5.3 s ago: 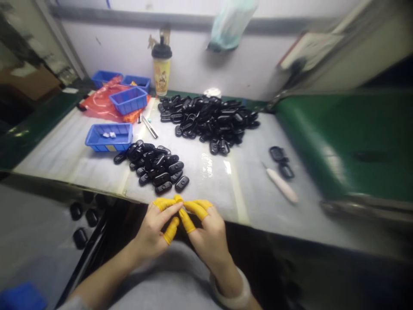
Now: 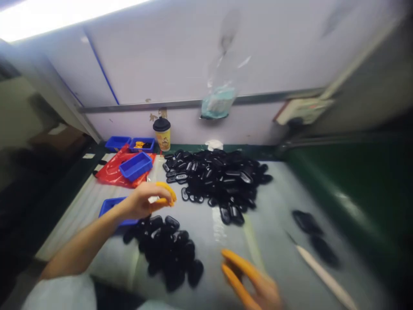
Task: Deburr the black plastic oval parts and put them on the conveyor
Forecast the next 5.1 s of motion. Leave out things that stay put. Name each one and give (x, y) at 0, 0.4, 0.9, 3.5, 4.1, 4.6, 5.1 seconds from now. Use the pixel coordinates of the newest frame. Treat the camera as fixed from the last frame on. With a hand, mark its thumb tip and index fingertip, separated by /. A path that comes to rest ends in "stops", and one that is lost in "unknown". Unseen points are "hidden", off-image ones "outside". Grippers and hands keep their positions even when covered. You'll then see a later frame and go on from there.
pale pink deburring tool: (323, 275) (323, 275) (323, 275) (323, 275) (323, 275) (323, 275) (312, 267)
black plastic oval part: hidden hidden hidden outside outside (255, 293) (235, 287)
left hand: (170, 206)/(172, 206) (191, 284)/(193, 270) (206, 277)/(202, 267) (237, 286)/(227, 231) (256, 294)/(247, 243) (258, 291)/(245, 257) (242, 299)/(230, 270)
right hand: (225, 269)/(221, 253) (198, 291)/(198, 282) (215, 278)/(208, 274) (235, 282)/(223, 265) (388, 239)/(398, 225) (265, 290)/(262, 257) (305, 271)/(311, 269)

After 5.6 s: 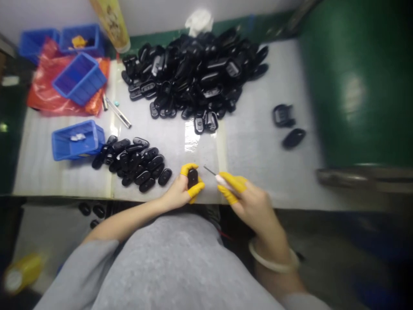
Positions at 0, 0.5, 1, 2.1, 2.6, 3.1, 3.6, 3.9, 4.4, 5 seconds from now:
pale pink deburring tool: (223, 183) (216, 194) (215, 194) (208, 192) (208, 191) (211, 193) (211, 197) (238, 192) (288, 139) (243, 188)
black plastic oval part: (192, 178) (193, 176) (194, 174) (193, 171) (193, 172) (192, 173) (194, 174) (194, 173) (187, 163) (180, 162)
black plastic oval part: (294, 139) (294, 139) (294, 139) (294, 139) (294, 139) (294, 139) (294, 139) (294, 139) (299, 128) (201, 170)
left hand: (206, 185)/(199, 170) (202, 184)/(197, 170) (201, 182)/(198, 170) (200, 179)/(195, 169) (199, 180)/(195, 169) (200, 181)/(196, 169) (200, 181)/(197, 170) (200, 180)/(197, 167) (186, 168)/(183, 161) (210, 176)/(197, 152)
right hand: (222, 188)/(218, 175) (219, 197)/(215, 189) (222, 198)/(215, 191) (218, 199)/(210, 189) (214, 195)/(209, 187) (215, 197)/(212, 189) (211, 198)/(209, 197) (229, 190)/(226, 189) (286, 138)/(289, 135) (231, 181)/(230, 174)

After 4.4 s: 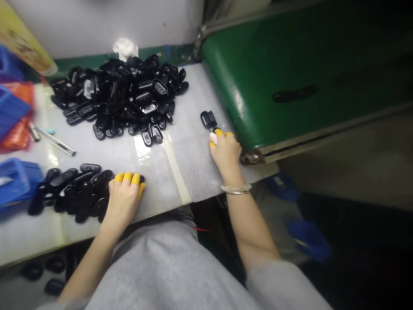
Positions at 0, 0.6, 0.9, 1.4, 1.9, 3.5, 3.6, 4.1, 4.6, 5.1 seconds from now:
pale pink deburring tool: (214, 139) (190, 188) (173, 197) (175, 201) (173, 202) hidden (207, 128) (207, 147) (209, 171) (189, 187)
black plastic oval part: (141, 179) (131, 181) stops
black plastic oval part: (217, 130) (152, 183) (153, 188) (154, 188) (155, 188) (151, 186) (151, 186) (151, 187) (151, 185) (152, 183)
black plastic oval part: (206, 120) (206, 120) (206, 120) (206, 120) (206, 120) (206, 120) (204, 118) (199, 137) (181, 167) (170, 200)
black plastic oval part: (212, 119) (212, 119) (212, 119) (212, 119) (212, 119) (212, 119) (211, 123) (205, 137) stops
left hand: (143, 183)/(140, 177) (162, 186)/(148, 166) (164, 189)/(156, 178) (166, 190)/(158, 181) (166, 188)/(159, 181) (166, 192)/(154, 175) (167, 193)/(154, 175) (165, 193)/(155, 175) (145, 195)/(138, 181) (182, 213)/(180, 178)
right hand: (212, 139)/(214, 135) (179, 186)/(180, 178) (184, 201)/(172, 192) (184, 210)/(179, 207) (183, 211)/(176, 209) unknown

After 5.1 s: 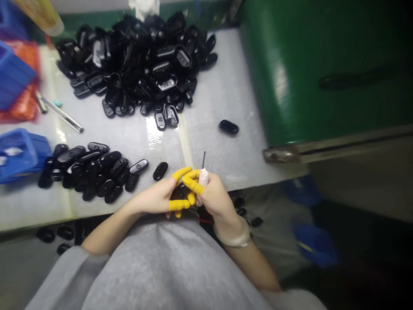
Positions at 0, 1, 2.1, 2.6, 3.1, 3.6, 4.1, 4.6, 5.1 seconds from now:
pale pink deburring tool: (203, 179) (199, 191) (194, 199) (192, 201) (193, 199) (190, 196) (200, 199) (199, 201) (209, 202)
black plastic oval part: (181, 191) (172, 180) (172, 179) (172, 180) (173, 181) (172, 182) (172, 182) (168, 182) (164, 182)
left hand: (193, 206)/(193, 168) (188, 191)/(180, 171) (182, 184)/(177, 175) (180, 184)/(177, 174) (180, 184)/(176, 174) (180, 184)/(175, 174) (183, 186)/(175, 173) (185, 185)/(173, 172) (184, 187)/(171, 169)
right hand: (186, 173)/(185, 184) (198, 194)/(193, 185) (196, 203)/(196, 207) (191, 202)/(188, 207) (187, 200)/(192, 213) (194, 203)/(191, 200) (196, 202)/(191, 198) (201, 204)/(197, 195) (202, 203)/(198, 192)

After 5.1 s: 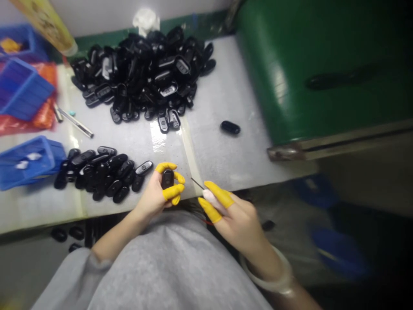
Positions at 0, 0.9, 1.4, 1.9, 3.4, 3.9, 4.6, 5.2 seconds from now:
pale pink deburring tool: (212, 199) (182, 203) (218, 175) (237, 127) (216, 192) (216, 192) (212, 193) (206, 195)
black plastic oval part: (168, 179) (173, 183) (170, 180) hidden (157, 168) stops
black plastic oval part: (230, 128) (230, 128) (230, 128) (228, 122) (183, 186) (183, 183) stops
left hand: (187, 184)/(175, 169) (191, 199)/(179, 172) (184, 180)/(174, 171) (161, 168)/(160, 160) (200, 195)/(190, 175) (199, 198)/(188, 171) (198, 201)/(189, 171) (195, 190)/(189, 175)
right hand: (205, 200)/(201, 189) (185, 203)/(182, 201) (204, 169)/(204, 170) (226, 129)/(228, 124) (217, 197)/(210, 183) (217, 197)/(210, 184) (214, 196)/(206, 186) (217, 200)/(204, 193)

